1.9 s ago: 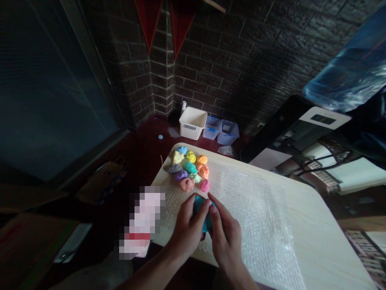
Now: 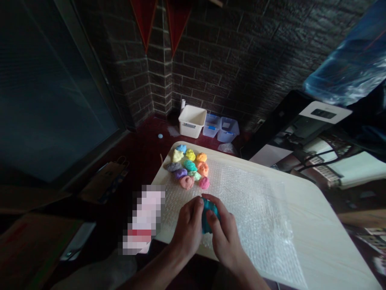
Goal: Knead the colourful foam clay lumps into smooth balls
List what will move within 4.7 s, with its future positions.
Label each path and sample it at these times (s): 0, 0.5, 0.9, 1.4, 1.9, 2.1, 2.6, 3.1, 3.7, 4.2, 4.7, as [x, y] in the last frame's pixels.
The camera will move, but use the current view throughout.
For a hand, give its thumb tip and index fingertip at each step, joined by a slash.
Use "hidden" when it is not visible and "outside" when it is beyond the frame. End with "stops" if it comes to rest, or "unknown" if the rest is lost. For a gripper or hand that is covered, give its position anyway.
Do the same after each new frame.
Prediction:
turquoise foam clay lump: [208, 214] [208, 217] [205, 222] [204, 209] [208, 210] [209, 208] [214, 216] [227, 242] [237, 218] [224, 217] [224, 215]
left hand: [202, 197]/[208, 213] [205, 200]/[212, 210] [204, 200]/[208, 212] [199, 193]/[205, 195] [200, 198]/[205, 200] [201, 202]/[206, 208] [213, 207]/[212, 209] [233, 235]/[228, 238] [249, 228]/[240, 225] [225, 224]/[215, 227] [219, 208]/[217, 209]
right hand: [208, 210]/[201, 197] [209, 208]/[202, 197] [206, 208]/[196, 203] [210, 208]/[205, 193] [205, 211]/[206, 191] [210, 211]/[203, 199] [225, 208]/[215, 205] [241, 235]/[226, 225] [242, 217]/[232, 212] [230, 213]/[223, 218] [231, 212]/[225, 202]

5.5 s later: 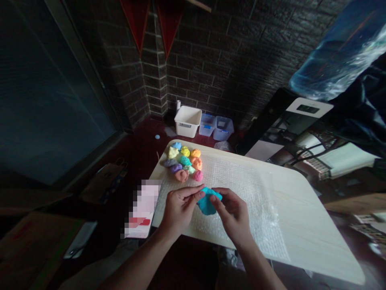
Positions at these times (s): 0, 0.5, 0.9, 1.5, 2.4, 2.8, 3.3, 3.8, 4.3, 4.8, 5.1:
turquoise foam clay lump: [208, 201] [212, 203] [213, 207] [211, 211] [210, 206] [206, 209] [206, 206] [202, 203] stops
left hand: [205, 192]/[207, 186] [213, 197]/[214, 196] [212, 196]/[217, 189] [213, 199]/[214, 198] [213, 198]/[215, 196] [206, 191]/[207, 200] [202, 191]/[202, 203] [196, 191]/[197, 203] [195, 190]/[196, 204] [192, 188]/[193, 202] [192, 187]/[194, 199]
right hand: [212, 197]/[210, 191] [217, 201]/[212, 189] [219, 197]/[217, 197] [216, 200]/[212, 201] [217, 199]/[213, 195] [209, 204]/[205, 189] [201, 213]/[204, 191] [201, 209]/[200, 189] [201, 211]/[204, 187] [198, 213]/[199, 190] [205, 212]/[204, 195]

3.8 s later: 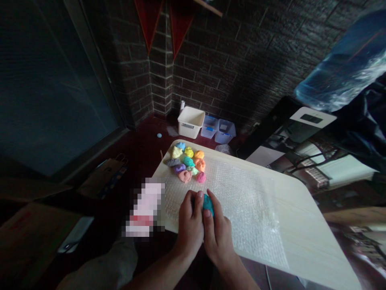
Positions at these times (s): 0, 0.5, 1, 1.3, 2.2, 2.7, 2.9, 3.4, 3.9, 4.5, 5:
turquoise foam clay lump: [207, 205] [207, 205] [202, 203] [205, 205] [210, 201] [208, 201] [204, 199] [207, 202] [216, 200] [221, 208] [222, 211]
left hand: [201, 193]/[202, 205] [201, 191]/[201, 206] [198, 190]/[198, 204] [198, 188]/[200, 201] [208, 199]/[208, 202] [204, 197]/[197, 193] [203, 198]/[194, 194] [205, 199]/[202, 196] [217, 199]/[214, 203] [224, 206]/[222, 209] [225, 206]/[223, 205]
right hand: [206, 211]/[205, 191] [206, 213]/[209, 190] [203, 216]/[205, 192] [210, 215]/[210, 197] [212, 210]/[215, 190] [211, 214]/[219, 191] [209, 214]/[214, 191] [210, 210]/[208, 193] [223, 205]/[227, 186] [224, 213]/[219, 201] [223, 213]/[218, 198]

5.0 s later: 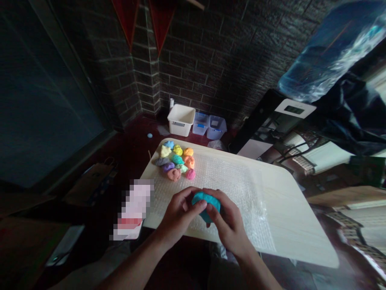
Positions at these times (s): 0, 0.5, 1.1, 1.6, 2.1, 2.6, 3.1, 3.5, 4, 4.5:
turquoise foam clay lump: [207, 205] [204, 201] [203, 200] [204, 203] [202, 203] [203, 202] [201, 201] [207, 198] [205, 199] [200, 199]
left hand: [209, 200]/[208, 199] [203, 195]/[202, 191] [202, 194]/[203, 192] [207, 199]/[207, 192] [204, 197]/[205, 193] [201, 193]/[200, 192] [201, 194]/[203, 193] [206, 198]/[207, 193] [202, 195]/[204, 195] [206, 200]/[207, 198]
right hand: [208, 207]/[203, 193] [203, 210]/[205, 186] [204, 207]/[206, 183] [202, 211]/[207, 185] [203, 211]/[207, 186] [204, 208]/[205, 188] [206, 205]/[202, 189] [210, 199]/[210, 191] [210, 203]/[208, 196] [209, 201]/[206, 198]

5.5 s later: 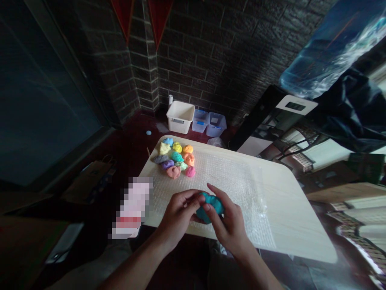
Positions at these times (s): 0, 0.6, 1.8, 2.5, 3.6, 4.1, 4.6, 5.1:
left hand: [208, 196]/[211, 198] [202, 193]/[204, 198] [205, 195]/[208, 195] [204, 198]/[207, 189] [204, 195]/[206, 193] [203, 193]/[204, 192] [203, 193]/[204, 195] [201, 191]/[201, 194]
right hand: [206, 206]/[204, 190] [205, 204]/[200, 191] [201, 211]/[197, 192] [207, 208]/[210, 189] [208, 208]/[201, 199] [208, 206]/[205, 193] [205, 207]/[201, 202] [206, 207]/[203, 201]

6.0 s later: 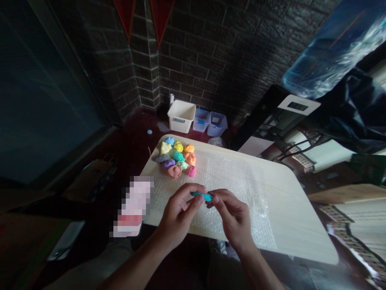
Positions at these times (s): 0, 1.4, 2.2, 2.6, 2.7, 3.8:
left hand: [202, 196]/[207, 193] [197, 188]/[199, 191] [200, 188]/[204, 187] [201, 189]/[204, 183] [203, 191]/[205, 183] [200, 190]/[201, 191]
right hand: [213, 198]/[207, 200] [212, 196]/[207, 198] [208, 196]/[205, 197] [212, 192]/[211, 182] [211, 193]/[209, 185] [200, 198]/[200, 207]

